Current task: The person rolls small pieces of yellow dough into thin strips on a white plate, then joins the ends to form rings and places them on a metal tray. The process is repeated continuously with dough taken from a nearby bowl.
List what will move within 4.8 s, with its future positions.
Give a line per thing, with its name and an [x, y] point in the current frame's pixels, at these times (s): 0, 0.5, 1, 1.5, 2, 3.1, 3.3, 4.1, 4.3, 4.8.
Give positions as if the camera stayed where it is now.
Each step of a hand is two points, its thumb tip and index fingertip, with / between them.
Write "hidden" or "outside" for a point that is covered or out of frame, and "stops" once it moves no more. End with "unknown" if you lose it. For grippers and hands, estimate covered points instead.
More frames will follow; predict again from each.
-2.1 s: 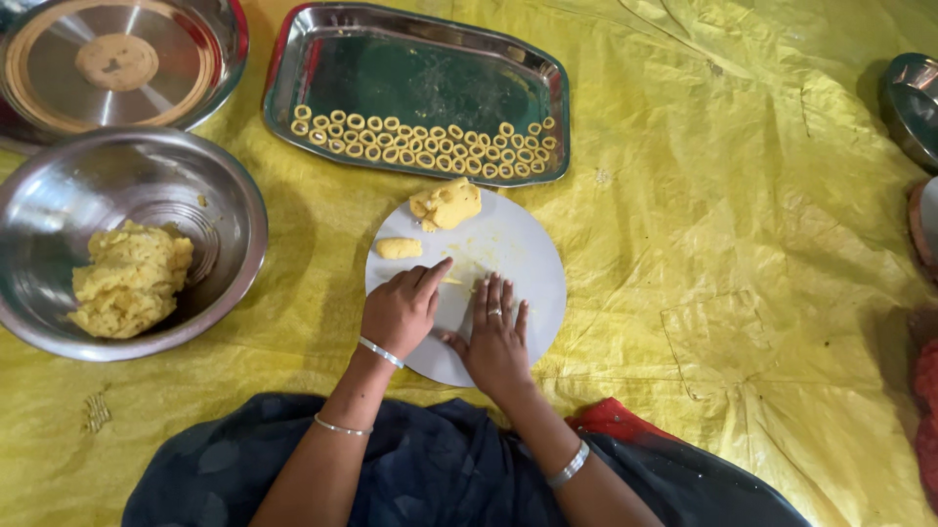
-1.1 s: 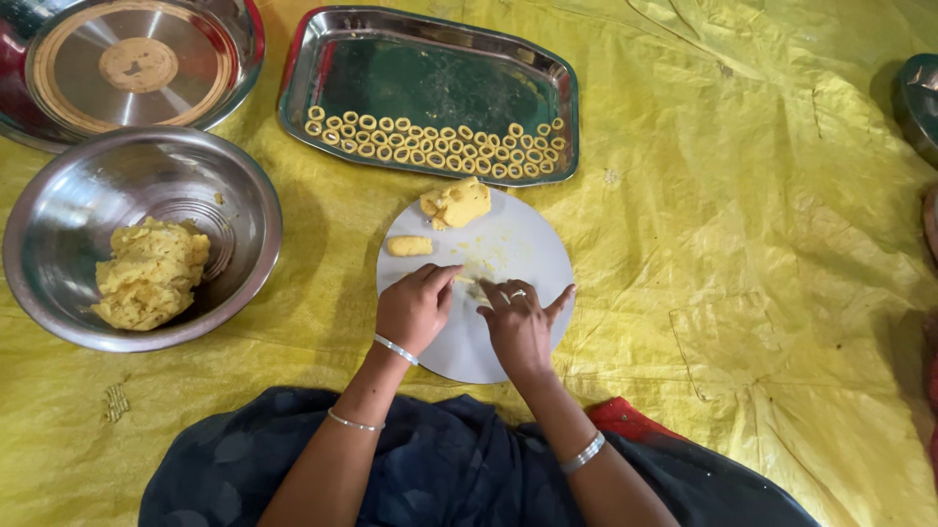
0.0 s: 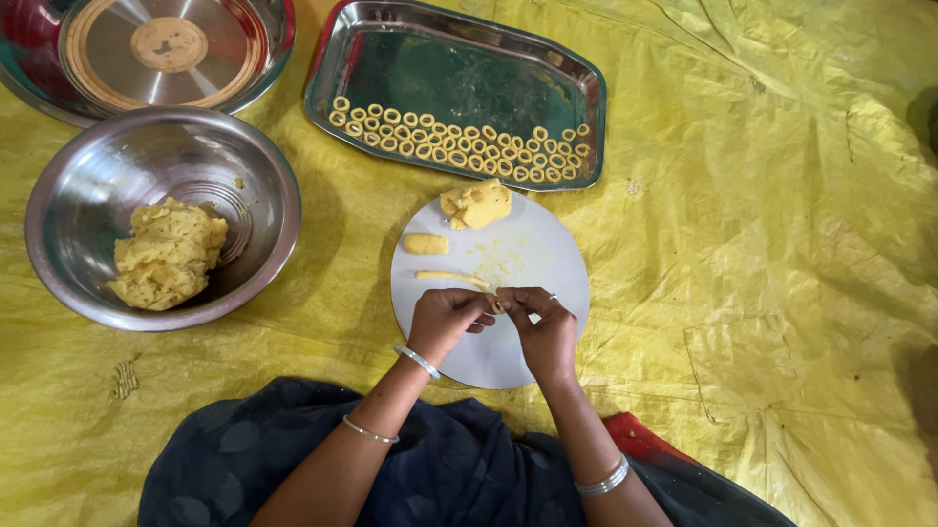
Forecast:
thin dough strip shaped into a ring: [497, 306] [496, 313] [490, 319] [500, 340] [497, 343] [519, 293] hidden hidden hidden hidden
thick yellow dough strip: [447, 275] [447, 275] [447, 275] [447, 275] [447, 275] [447, 275] [447, 275] [471, 265] [471, 267] [469, 275]
left hand: [488, 299]/[494, 303] [491, 307]/[492, 311] [486, 307]/[489, 319] [500, 323]/[497, 338] [498, 331]/[498, 339] [493, 301]/[493, 286] [488, 298]/[490, 277] [478, 280]/[483, 268] [458, 268]/[465, 258] [456, 274]/[464, 268]
right hand: [504, 302]/[507, 293] [503, 303]/[503, 297] [493, 314]/[496, 294] [496, 321]/[486, 311] [528, 298]/[528, 274] [529, 295]/[529, 285] [567, 199]/[565, 197] [544, 113]/[548, 116] [569, 130]/[575, 133] [567, 169]/[553, 151]

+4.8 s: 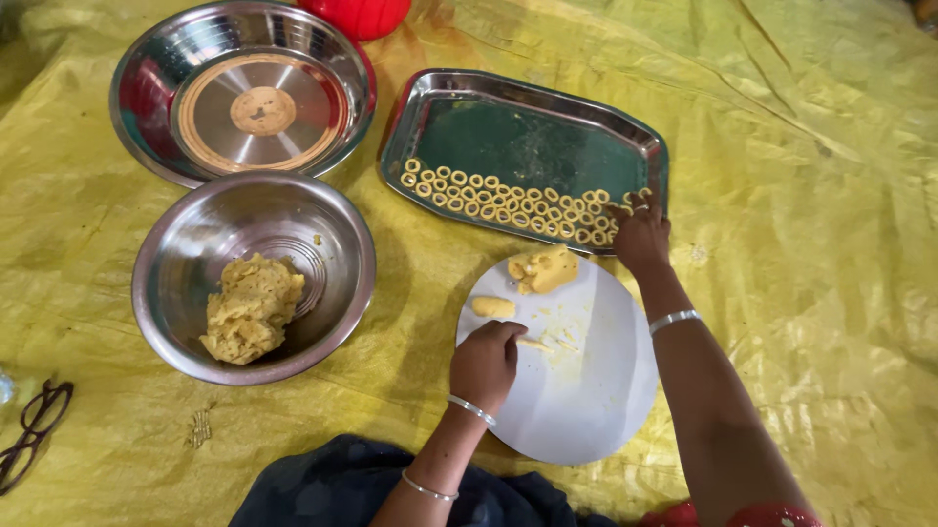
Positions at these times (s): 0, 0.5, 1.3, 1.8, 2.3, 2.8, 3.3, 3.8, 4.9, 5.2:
thick yellow dough strip: [531, 343] [523, 332] [530, 356] [546, 369] [535, 361] [520, 346] [520, 336] [521, 342] stops
left hand: [513, 336]/[521, 331] [508, 335]/[517, 326] [505, 350]/[508, 345] [520, 365]/[535, 360] [511, 360]/[518, 356] [499, 342]/[508, 328] [507, 337]/[516, 330] [510, 340]/[519, 334] stops
right hand: [621, 225]/[606, 207] [601, 216]/[600, 198] [570, 359]/[571, 355] [571, 378]/[571, 371] [577, 365]/[578, 359] [620, 298]/[636, 279] [568, 303]/[621, 274] [534, 365]/[575, 314] [569, 308]/[637, 279] [564, 309]/[626, 277]

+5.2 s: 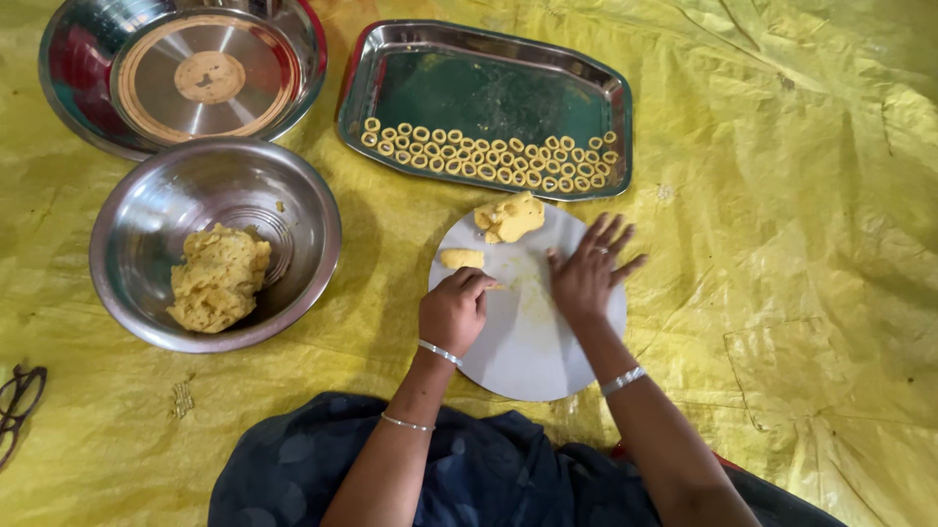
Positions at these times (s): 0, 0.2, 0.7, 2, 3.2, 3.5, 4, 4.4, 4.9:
thick yellow dough strip: [497, 285] [491, 293] [496, 287] [505, 283] [477, 279] stops
thin dough strip shaped into a ring: hidden hidden hidden hidden [536, 348] [537, 297] [520, 305] stops
left hand: [481, 290]/[490, 286] [483, 288]/[492, 284] [483, 290]/[493, 284] [493, 284]/[503, 281] [499, 305]/[509, 305] [516, 316]/[520, 331] [506, 295]/[512, 295] stops
right hand: [533, 258]/[590, 221] [514, 285]/[559, 235] [495, 310]/[534, 256] [525, 342]/[539, 305] [542, 348]/[538, 339] [547, 299]/[551, 285] [536, 301]/[535, 290] [525, 306]/[525, 299] [525, 310]/[524, 300]

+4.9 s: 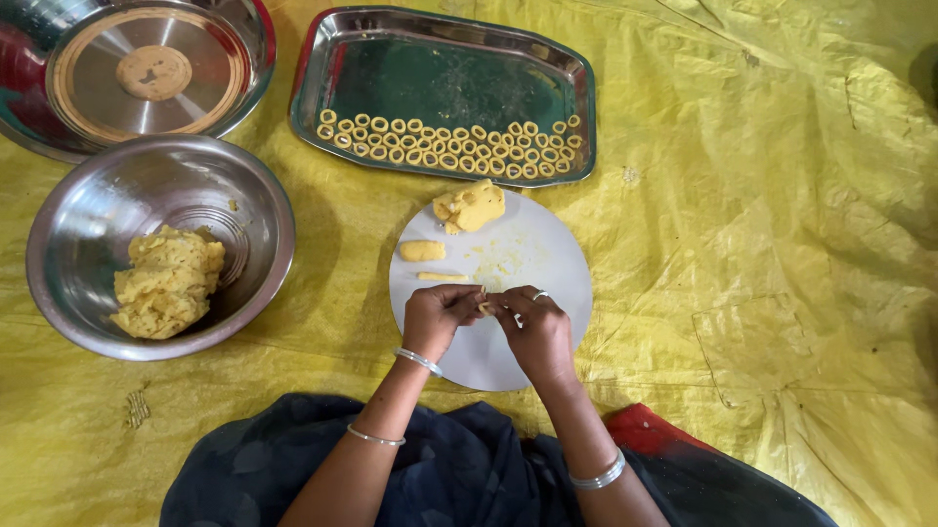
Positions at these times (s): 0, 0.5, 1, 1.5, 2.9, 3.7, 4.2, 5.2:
thick yellow dough strip: [441, 277] [441, 277] [441, 277] [441, 277] [441, 277] [441, 277] [441, 277] [468, 290]
thin dough strip shaped into a ring: [485, 306] [494, 311] [499, 328] [498, 315] [493, 306] [564, 122] [560, 126] [551, 134]
left hand: [479, 297]/[481, 292] [484, 309]/[484, 279] [494, 320]/[496, 296] [486, 303]/[498, 292] [472, 294]/[479, 276] [432, 267]/[436, 263] [420, 270]/[426, 264] [457, 298]/[459, 293]
right hand: [493, 307]/[492, 297] [499, 309]/[500, 285] [502, 318]/[494, 295] [537, 292]/[527, 272] [497, 300]/[497, 290] [570, 118]/[571, 116] [562, 126]/[555, 123] [543, 335]/[540, 327]

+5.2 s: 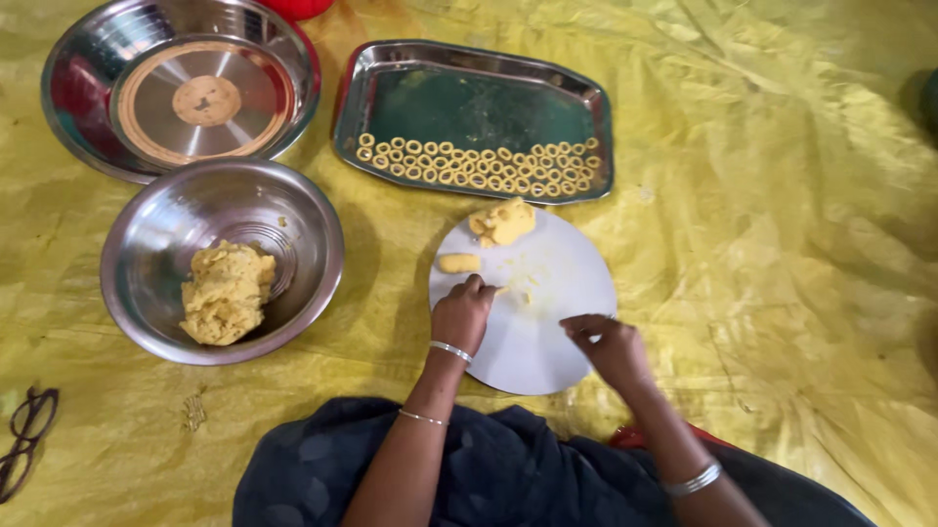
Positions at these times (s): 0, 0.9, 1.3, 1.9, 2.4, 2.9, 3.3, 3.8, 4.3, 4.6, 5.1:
thick yellow dough strip: [497, 290] [508, 312] [504, 310] [491, 298] [495, 299] [495, 299] [495, 299] [495, 299] [495, 299] [499, 279] [543, 254]
left hand: [488, 298]/[489, 293] [498, 316]/[491, 310] [488, 308]/[486, 306] [483, 304]/[482, 284] [484, 285]/[488, 266] [482, 283]/[488, 264] [482, 281]/[487, 262] [480, 283]/[485, 267] stops
right hand: [568, 329]/[565, 321] [530, 309]/[529, 306] [521, 317]/[525, 309] [567, 277]/[580, 267] [540, 255]/[590, 216] [516, 269]/[566, 230] [544, 270]/[598, 232] [518, 269]/[570, 225] [514, 267]/[569, 227] [542, 249]/[595, 221] [519, 311]/[564, 271]

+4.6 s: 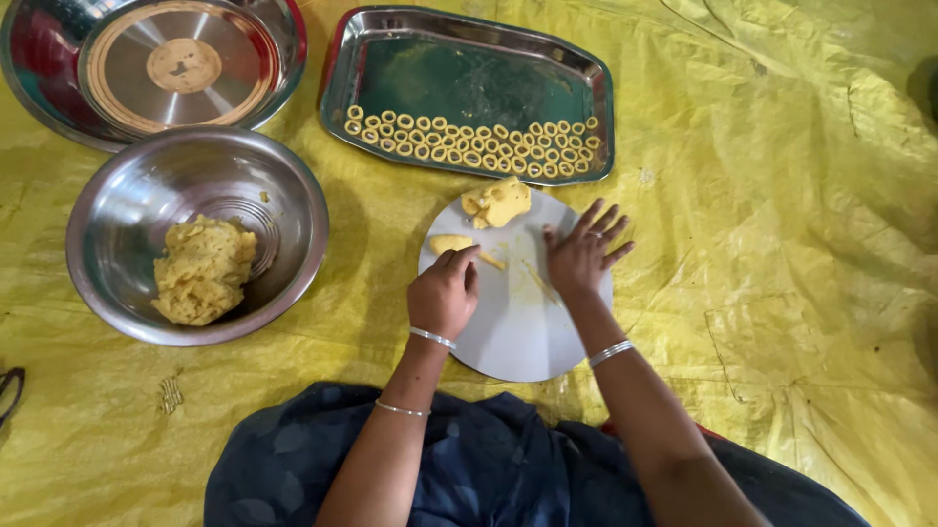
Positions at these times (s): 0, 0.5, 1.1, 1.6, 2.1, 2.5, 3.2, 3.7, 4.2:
thick yellow dough strip: [492, 261] [539, 235] stops
thin yellow dough strip: [548, 290] hidden hidden [592, 360] [592, 360] [592, 360] [592, 360] [592, 360] hidden
left hand: [471, 265]/[476, 249] [472, 269]/[478, 253] [463, 325]/[461, 292] [533, 465]/[522, 455] [563, 504]/[556, 496] outside [484, 501]/[487, 487] [490, 469]/[497, 456] [507, 291]/[514, 288]
right hand: [540, 231]/[596, 203] [513, 295]/[562, 255] [517, 313]/[555, 281] [878, 386]/[823, 344] outside outside outside [581, 320]/[592, 286] [518, 336]/[556, 287]

